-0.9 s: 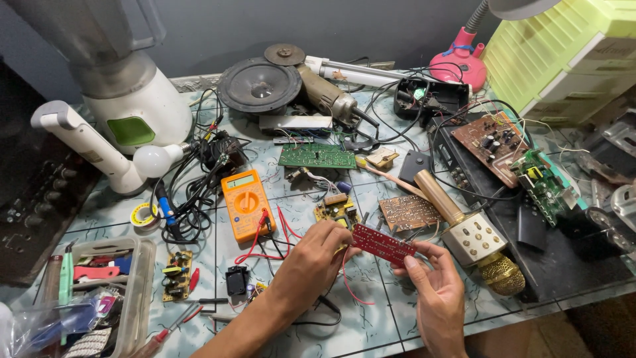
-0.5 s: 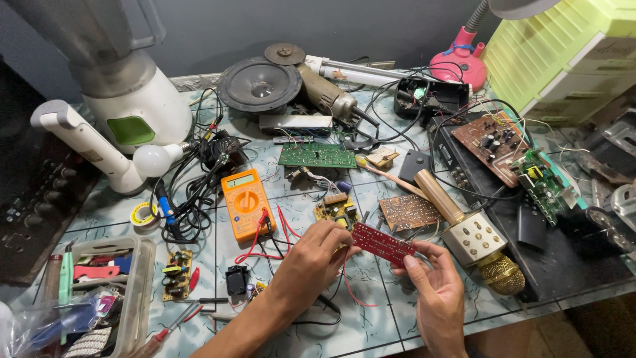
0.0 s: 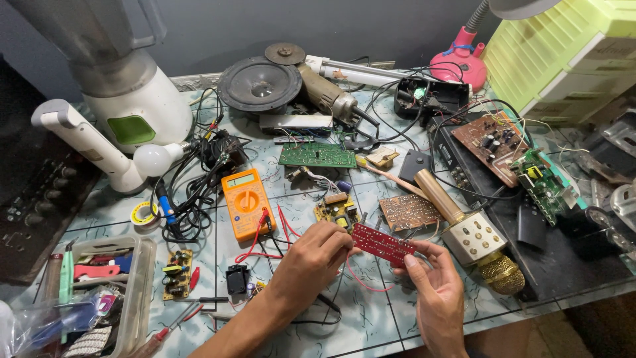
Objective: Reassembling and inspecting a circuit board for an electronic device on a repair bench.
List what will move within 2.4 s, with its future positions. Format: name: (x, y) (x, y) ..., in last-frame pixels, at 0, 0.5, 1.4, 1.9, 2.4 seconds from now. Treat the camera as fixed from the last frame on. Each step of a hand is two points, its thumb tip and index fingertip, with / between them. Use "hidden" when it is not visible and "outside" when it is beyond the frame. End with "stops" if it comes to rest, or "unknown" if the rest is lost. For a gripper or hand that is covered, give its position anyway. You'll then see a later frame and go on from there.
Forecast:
left hand: (356, 248)/(349, 246) (353, 246)/(349, 246) (352, 240)/(351, 233) stops

